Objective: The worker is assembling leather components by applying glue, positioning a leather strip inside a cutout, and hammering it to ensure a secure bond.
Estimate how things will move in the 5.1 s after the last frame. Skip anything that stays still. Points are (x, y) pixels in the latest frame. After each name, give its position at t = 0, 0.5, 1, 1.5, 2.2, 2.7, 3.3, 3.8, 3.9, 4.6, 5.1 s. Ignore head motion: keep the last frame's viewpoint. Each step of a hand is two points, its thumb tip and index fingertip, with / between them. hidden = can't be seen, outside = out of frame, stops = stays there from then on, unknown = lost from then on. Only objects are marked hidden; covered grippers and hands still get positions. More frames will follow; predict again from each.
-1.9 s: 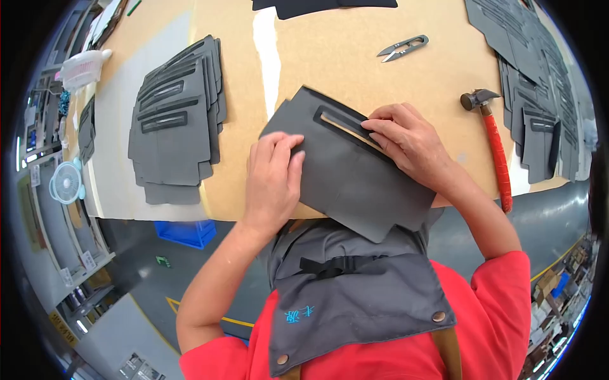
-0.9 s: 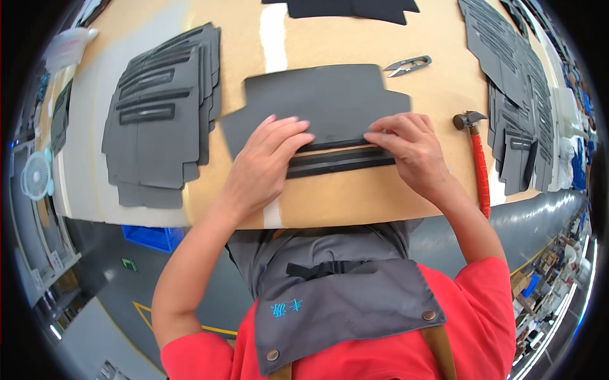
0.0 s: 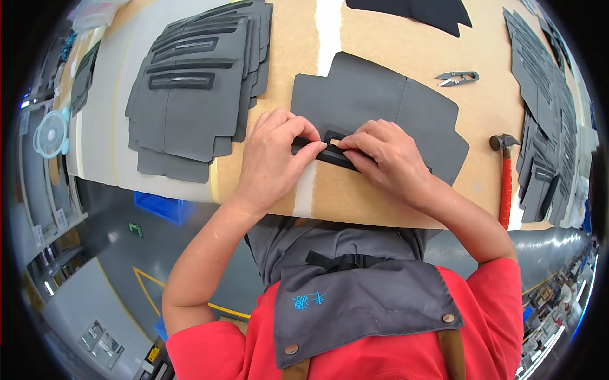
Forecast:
grey leather panel with slot: (383, 114) (383, 116) (383, 118) (381, 120) (381, 126) (376, 119) (378, 123) stops
left hand: (318, 143)/(307, 139) (317, 147)/(311, 141) (321, 142)/(309, 140) (306, 162)/(325, 138) (314, 173)/(337, 150) (329, 183)/(341, 153) (328, 180)/(342, 150) (324, 179)/(343, 150) (323, 181)/(345, 151) (334, 187)/(356, 162) (328, 188)/(360, 163)
right hand: (350, 154)/(346, 146) (362, 163)/(339, 147) (355, 165)/(342, 146) (355, 158)/(337, 140) (368, 172)/(355, 151) (375, 172)/(359, 158) (373, 168)/(380, 163) (378, 169)/(378, 162) (380, 171)/(377, 164) (382, 179)/(383, 165) (385, 180)/(382, 169)

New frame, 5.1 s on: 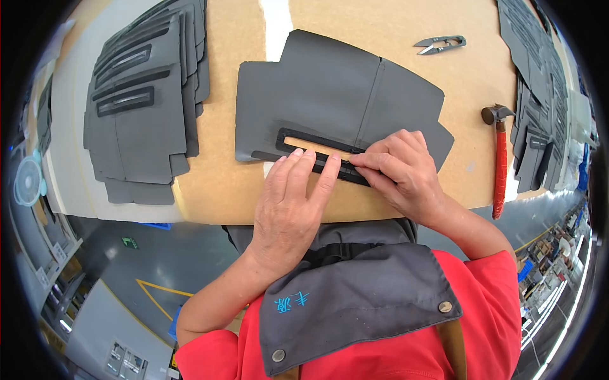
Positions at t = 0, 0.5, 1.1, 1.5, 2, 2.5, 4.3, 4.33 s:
grey leather panel with slot: (348, 106) (348, 109) (351, 113) (349, 114) (352, 115) (353, 117) stops
left hand: (301, 186)/(333, 155) (292, 192)/(335, 162) (289, 194)/(339, 169) (289, 190)/(337, 166) (301, 192)/(340, 166) (302, 190)/(348, 164) (353, 203)/(382, 178) (352, 202)/(383, 177)
right hand: (365, 168)/(359, 158) (372, 181)/(355, 165) (367, 182)/(355, 165) (373, 177)/(362, 163) (374, 180)/(365, 164) (385, 185)/(375, 169) (416, 188)/(408, 180) (427, 179)/(423, 170)

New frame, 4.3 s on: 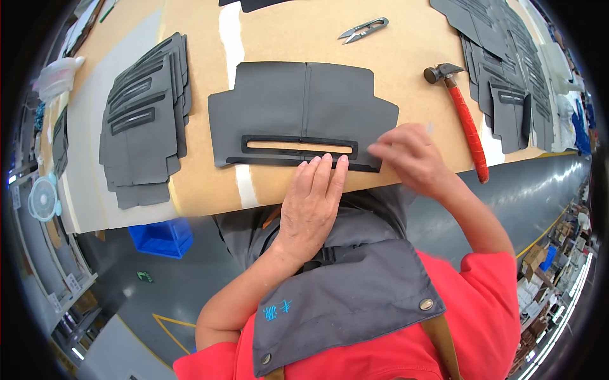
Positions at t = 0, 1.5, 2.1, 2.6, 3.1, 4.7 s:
grey leather panel with slot: (304, 114) (310, 92) (310, 90) (311, 91) (314, 150) (135, 115)
grey leather panel with slot: (470, 20) (470, 20) (470, 20) (470, 20) (470, 20) (285, 122)
red-handled claw hammer: (463, 114) (371, 139) (364, 136) (457, 105) (465, 105) (465, 105)
left hand: (323, 189)/(343, 158) (296, 166)/(289, 143) (292, 165)/(288, 142) (291, 168)/(274, 135) (250, 207)/(252, 193) unknown
right hand: (392, 155)/(380, 143) (351, 141)/(330, 107) (343, 140)/(320, 110) (441, 102)/(447, 77) (378, 188)/(373, 177) (320, 74)/(328, 74)

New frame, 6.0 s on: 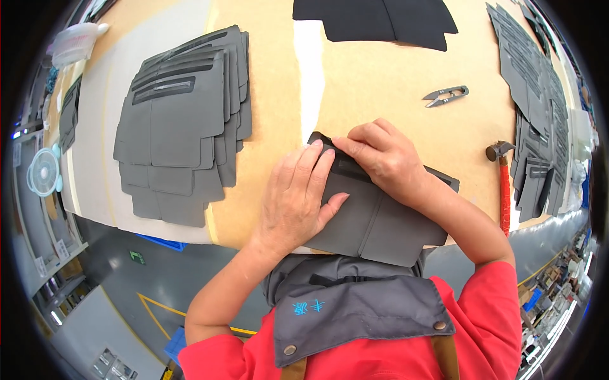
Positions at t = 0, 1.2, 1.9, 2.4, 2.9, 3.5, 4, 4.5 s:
grey leather panel with slot: (381, 199) (377, 201) (367, 195) (357, 193) (352, 192) (344, 191) (341, 190) (338, 191)
left hand: (339, 194)/(332, 152) (342, 189)/(327, 141) (340, 177)/(325, 134) (353, 183)/(342, 142) (367, 188)/(357, 148) (377, 200)/(369, 156) (383, 200)/(373, 157) (385, 201)/(380, 162)
right hand: (356, 157)/(340, 140) (361, 159)/(344, 138) (363, 157)/(342, 140) (376, 162)/(360, 145) (385, 168)/(374, 154) (393, 177)/(383, 158) (395, 177)/(391, 161) (404, 183)/(396, 164)

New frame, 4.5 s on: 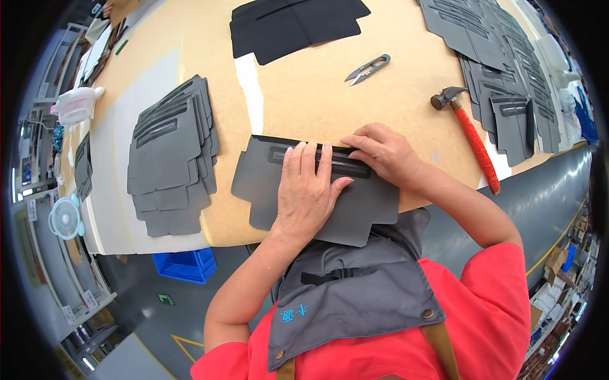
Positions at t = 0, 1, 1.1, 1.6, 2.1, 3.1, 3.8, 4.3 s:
grey leather panel with slot: (316, 188) (318, 193) (318, 194) (318, 194) (320, 195) (317, 193) (332, 159) (336, 152)
grey thread snips: (369, 68) (369, 68) (369, 68) (369, 68) (369, 68) (369, 68) (381, 51) (343, 121)
left hand: (346, 179)/(327, 145) (374, 186)/(358, 151) (375, 187)/(362, 153) (371, 186)/(367, 153) (370, 192)/(373, 159) (367, 186)/(365, 151) (299, 146)/(295, 147) (301, 152)/(308, 154)
right hand: (360, 159)/(343, 144) (382, 159)/(372, 150) (385, 160)/(377, 153) (385, 164)/(382, 155) (381, 154)/(384, 149) (386, 160)/(379, 155) (367, 62)/(370, 68) (336, 128)/(333, 134)

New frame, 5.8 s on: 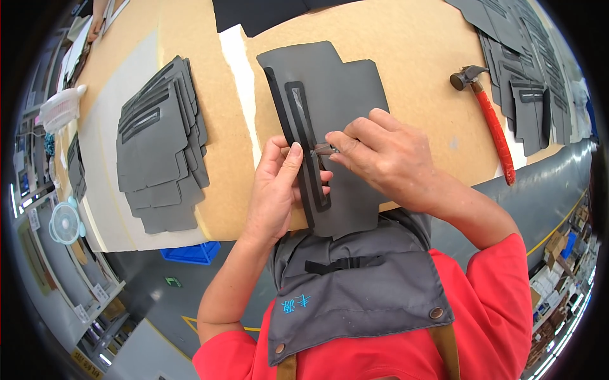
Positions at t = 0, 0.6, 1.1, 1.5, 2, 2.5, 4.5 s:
grey leather panel with slot: (335, 138) (334, 140) (341, 126) (338, 146) (340, 134) (339, 134) (323, 122)
grey thread snips: (328, 149) (337, 85) (350, 114) (350, 108) (328, 159) (326, 159) (337, 180)
left hand: (295, 142)/(303, 146) (294, 138)/(300, 140) (278, 132)/(287, 134) (295, 151)/(300, 144) (300, 162)/(304, 152) (304, 165)/(308, 151) (297, 180)/(301, 182)
right hand: (347, 157)/(335, 136) (322, 95)/(330, 115) (328, 115)/(343, 126) (342, 121)/(331, 119) (341, 159)/(328, 168) (337, 158)/(323, 163) (350, 181)/(344, 188)

